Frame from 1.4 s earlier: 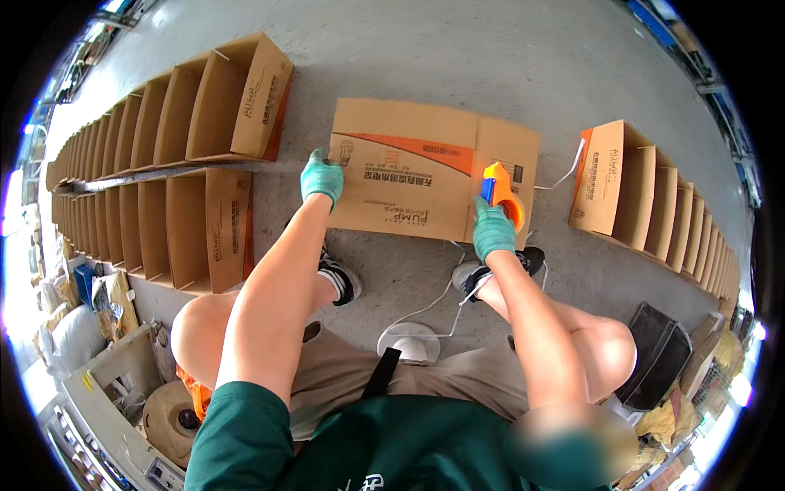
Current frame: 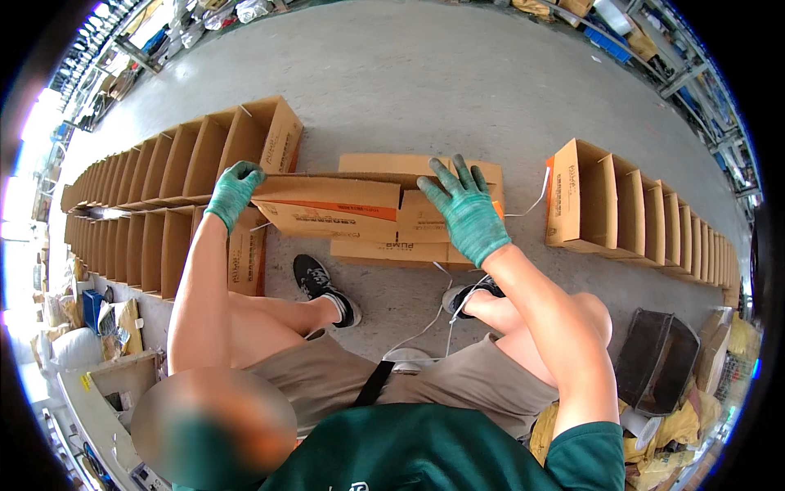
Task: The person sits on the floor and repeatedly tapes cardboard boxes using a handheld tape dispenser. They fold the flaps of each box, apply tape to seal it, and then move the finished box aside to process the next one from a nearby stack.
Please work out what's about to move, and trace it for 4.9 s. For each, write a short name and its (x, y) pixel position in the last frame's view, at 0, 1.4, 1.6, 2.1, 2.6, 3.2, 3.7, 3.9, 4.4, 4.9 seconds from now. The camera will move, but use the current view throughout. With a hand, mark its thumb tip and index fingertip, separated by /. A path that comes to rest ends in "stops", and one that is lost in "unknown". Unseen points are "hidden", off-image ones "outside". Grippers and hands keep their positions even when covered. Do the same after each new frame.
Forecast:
orange and blue tape dispenser: (497, 211) (497, 211) (497, 211) (497, 211) (497, 211) (497, 211) (494, 222) (510, 227) (416, 166) (429, 184)
printed cardboard box: (362, 206) (392, 182) (391, 185) (389, 182) (393, 190) (397, 196) (399, 198) (411, 197) (401, 198) (394, 199)
left hand: (263, 173)/(262, 172) (342, 218)/(349, 201) (334, 224)/(337, 216) (352, 193)/(330, 189) (351, 186)/(299, 149) (328, 182)/(326, 162) (324, 185)/(322, 164) (334, 179)/(335, 157) (327, 185)/(326, 162) (356, 178)/(359, 183)
right hand: (459, 208)/(428, 180) (479, 183)/(458, 170) (477, 187)/(467, 188) (452, 170)/(444, 169) (457, 179)/(460, 169) (447, 188)/(461, 161) (479, 238)/(482, 225) (489, 235)/(491, 225) (433, 167)/(429, 150) (450, 187)/(451, 179)

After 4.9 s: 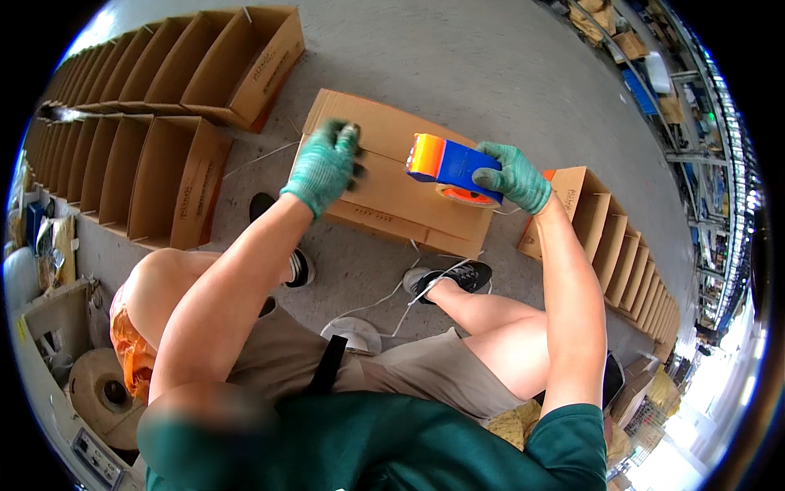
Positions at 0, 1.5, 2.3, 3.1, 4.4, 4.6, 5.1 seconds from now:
orange and blue tape dispenser: (454, 169) (419, 158) (524, 199) (484, 195) (471, 212) stops
printed cardboard box: (395, 166) (395, 166) (394, 164) (400, 162) (393, 163) (425, 105) (556, 142)
left hand: (360, 129)/(358, 134) (279, 118)/(284, 130) (321, 122)/(331, 103) (339, 144)/(327, 103) (284, 98)/(285, 125) (186, 48)/(235, 37) outside
right hand: (474, 179)/(467, 165) (424, 163)/(448, 170) (532, 209)/(539, 208) (470, 202)/(471, 198) (520, 153)/(480, 139) (572, 137)/(529, 116) (592, 233)/(589, 220)

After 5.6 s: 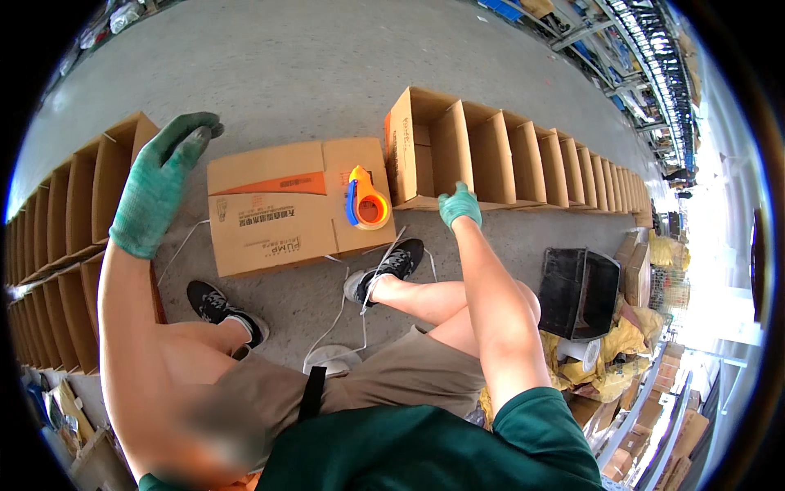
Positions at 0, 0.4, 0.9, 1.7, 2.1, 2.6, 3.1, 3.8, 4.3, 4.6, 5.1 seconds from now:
orange and blue tape dispenser: (367, 201) (367, 201) (367, 201) (367, 201) (364, 193) (375, 201) (371, 198) (389, 239) stops
printed cardboard box: (428, 147) (443, 144) (439, 144) (502, 151) stops
printed cardboard box: (299, 204) (299, 204) (299, 204) (299, 204) (299, 204) (304, 206) (288, 204) (245, 189) (243, 217) (247, 202) (289, 187)
row of open cardboard boxes: (546, 163) (556, 161) (547, 155) (573, 166) stops
left hand: (204, 135)/(216, 120) (185, 186)/(181, 158) (182, 199)/(190, 172) (213, 212)/(219, 189) (208, 232)/(210, 223) (221, 233)/(221, 229) (211, 222)/(203, 212) (151, 216)/(143, 197) (145, 213)/(140, 208) (145, 208)/(143, 206) (233, 244)/(220, 219)
right hand: (447, 195)/(460, 181) (411, 192)/(409, 179) (392, 169)/(394, 169) (437, 172)/(436, 172) (349, 215)/(349, 195) (362, 227)/(357, 214) (355, 218)/(357, 207) (362, 155)/(354, 115) (342, 213)/(330, 204) (343, 179)/(322, 164) (357, 166)/(352, 163)

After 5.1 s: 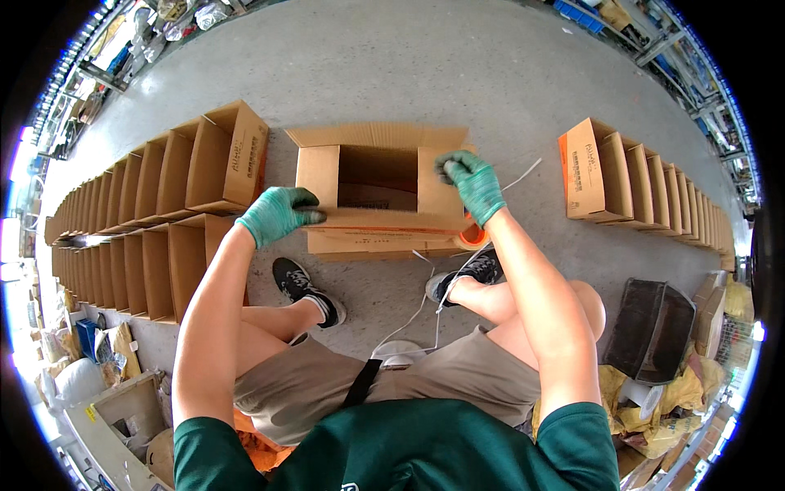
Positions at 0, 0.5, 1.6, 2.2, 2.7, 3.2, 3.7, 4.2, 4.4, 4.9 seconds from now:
orange and blue tape dispenser: (472, 234) (472, 234) (483, 210) (417, 138) (395, 175) (401, 174) (384, 176) (379, 178) (379, 178) (539, 173)
printed cardboard box: (380, 179) (381, 190) (385, 192) (381, 189) (361, 195) (361, 195) (361, 195) (377, 194) (369, 196) (380, 192)
left hand: (321, 223)/(312, 200) (338, 201)/(289, 156) (309, 191)/(304, 166) (310, 192)/(305, 166) (301, 176)/(291, 155) (362, 178)/(384, 186) (265, 195)/(271, 204) (298, 210)/(299, 213) (304, 183)/(302, 164) (312, 184)/(304, 167)
right hand: (446, 165)/(440, 162) (449, 168)/(457, 151) (459, 223)/(462, 217) (446, 124)/(441, 109) (420, 170)/(429, 169) (425, 167)/(434, 170) (403, 173)/(419, 174) (390, 176)/(411, 172) (390, 175)/(395, 164) (546, 171)/(546, 158)

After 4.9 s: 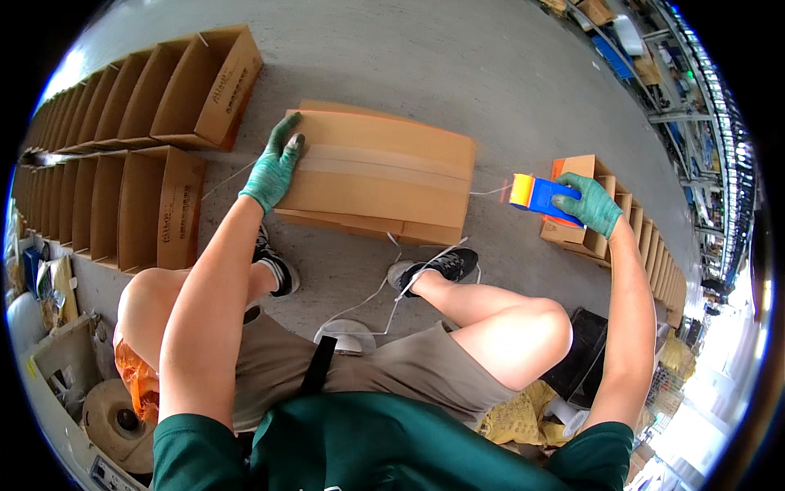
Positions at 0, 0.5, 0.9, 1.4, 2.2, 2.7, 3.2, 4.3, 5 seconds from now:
orange and blue tape dispenser: (545, 199) (465, 190) (468, 203) (472, 211) (472, 211) (472, 211) (472, 211) (452, 192) (462, 210)
printed cardboard box: (378, 168) (370, 165) (375, 168) (380, 167) (379, 92) (531, 142) (548, 180) stops
printed cardboard box: (374, 226) (374, 226) (374, 226) (374, 226) (374, 226) (374, 226) (374, 226) (375, 168) (347, 116)
left hand: (303, 138)/(298, 117) (315, 154)/(294, 116) (319, 152)/(299, 113) (313, 148)/(302, 112) (219, 71)/(258, 71) (485, 95)/(492, 45) (300, 159)/(296, 146) (279, 172)/(273, 158) (222, 123)/(221, 105)
right hand: (554, 200)/(554, 186) (467, 196)/(468, 182) (458, 190)/(458, 189) (327, 128)/(337, 101) (556, 116)/(507, 107) (583, 225)/(575, 220) (532, 222)/(533, 211) (428, 205)/(434, 208) (431, 216)/(440, 207)

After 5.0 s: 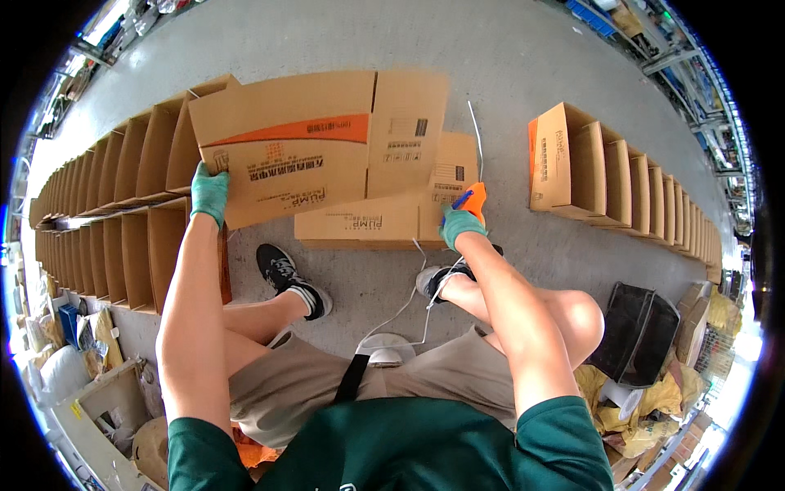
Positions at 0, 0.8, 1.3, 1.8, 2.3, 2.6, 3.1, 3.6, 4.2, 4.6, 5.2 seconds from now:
orange and blue tape dispenser: (470, 205) (462, 223) (462, 223) (462, 223) (462, 223) (462, 223) (462, 223) (471, 207) (370, 171) (383, 183) (387, 182)
printed cardboard box: (321, 144) (386, 198) (338, 184) (347, 175) (342, 185) (354, 191) (357, 192) (358, 192) (358, 191) (338, 198) (338, 198)
left hand: (225, 173)/(220, 157) (180, 146)/(185, 145) (229, 172)/(222, 175) (285, 214)/(280, 196) (299, 186)/(249, 152) (289, 184)/(270, 157) (286, 187)/(279, 164) (287, 189)/(279, 166) (288, 190)/(278, 165) (277, 176)/(265, 158) (343, 181)/(366, 188)
right hand: (443, 218)/(450, 207) (420, 197)/(405, 161) (422, 179)/(402, 171) (420, 181)/(408, 162) (423, 155)/(426, 149) (432, 179)/(432, 160) (422, 174)/(433, 142) (440, 218)/(443, 208) (392, 156)/(388, 143) (408, 173)/(415, 174) (413, 173)/(423, 176)

